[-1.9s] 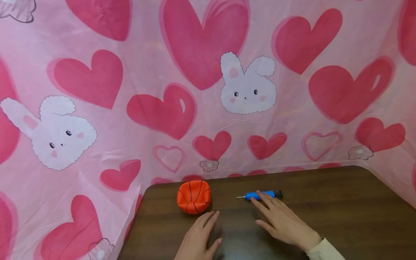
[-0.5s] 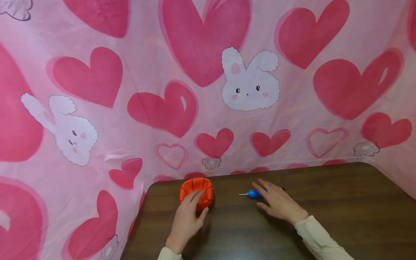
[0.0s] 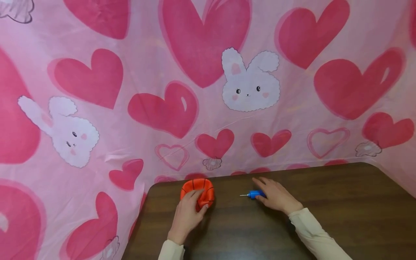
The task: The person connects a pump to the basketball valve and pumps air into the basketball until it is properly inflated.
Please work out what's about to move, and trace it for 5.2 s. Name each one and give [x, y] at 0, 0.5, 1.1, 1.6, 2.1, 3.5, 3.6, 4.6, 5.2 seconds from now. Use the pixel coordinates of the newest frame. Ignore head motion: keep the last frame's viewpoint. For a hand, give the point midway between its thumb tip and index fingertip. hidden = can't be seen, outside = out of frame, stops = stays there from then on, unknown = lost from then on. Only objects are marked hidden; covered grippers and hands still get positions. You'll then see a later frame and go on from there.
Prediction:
small orange basketball: [197, 194] [197, 194] [197, 194] [201, 196] [207, 202] [211, 205] stops
blue hand pump: [262, 194] [262, 194] [262, 195] [261, 197] [257, 199] [249, 205] [249, 204] [246, 211] [243, 212]
left hand: [205, 200] [206, 203] [206, 205] [210, 206] [214, 207] [220, 209] [220, 209] [226, 214] [226, 213]
right hand: [256, 191] [256, 196] [259, 199] [257, 201] [254, 205] [245, 210] [246, 210] [245, 220] [240, 219]

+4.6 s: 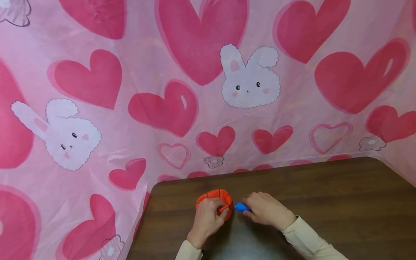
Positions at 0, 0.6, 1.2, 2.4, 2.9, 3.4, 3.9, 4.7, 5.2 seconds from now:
blue hand pump: [248, 208] [245, 209] [248, 204] [242, 202] [239, 202] [235, 202] [234, 202] [245, 205] [250, 208]
left hand: [228, 212] [228, 211] [225, 205] [219, 203] [218, 202] [218, 203] [219, 203] [226, 206] [230, 206]
right hand: [247, 217] [242, 217] [247, 210] [243, 207] [238, 208] [234, 207] [231, 207] [244, 210] [255, 214]

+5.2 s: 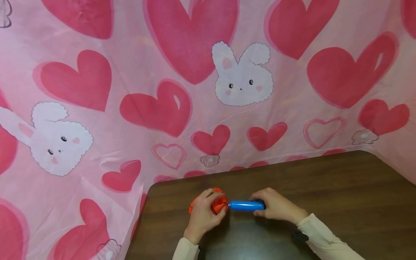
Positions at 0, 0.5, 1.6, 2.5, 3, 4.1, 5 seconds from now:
left hand: [227, 204] [243, 211] [251, 208] [249, 206] [249, 206] [245, 204] [244, 203]
right hand: [252, 211] [251, 212] [254, 209] [265, 208] [265, 208] [295, 197] [262, 203]

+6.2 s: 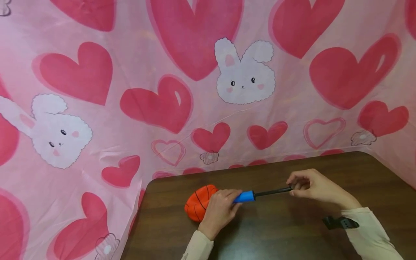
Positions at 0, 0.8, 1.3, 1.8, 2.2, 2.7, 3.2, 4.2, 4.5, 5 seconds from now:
right hand: [292, 192] [263, 200] [261, 200] [266, 199] [288, 188] [288, 188] [260, 196] [263, 196] [281, 185] [288, 188]

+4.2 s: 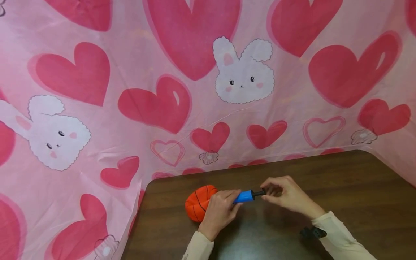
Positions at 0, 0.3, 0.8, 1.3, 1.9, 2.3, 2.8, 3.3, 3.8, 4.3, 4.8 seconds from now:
right hand: [263, 196] [281, 185] [288, 188] [269, 196] [255, 200] [256, 201] [265, 196] [284, 185] [277, 185] [256, 193] [257, 195]

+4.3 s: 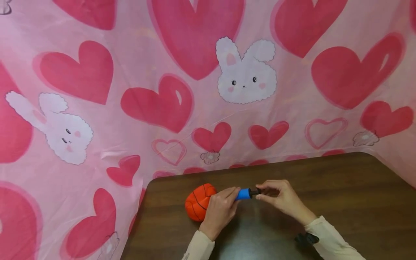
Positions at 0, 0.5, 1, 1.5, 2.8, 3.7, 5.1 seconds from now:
right hand: [257, 194] [257, 195] [268, 191] [285, 186] [256, 196] [257, 198] [271, 192]

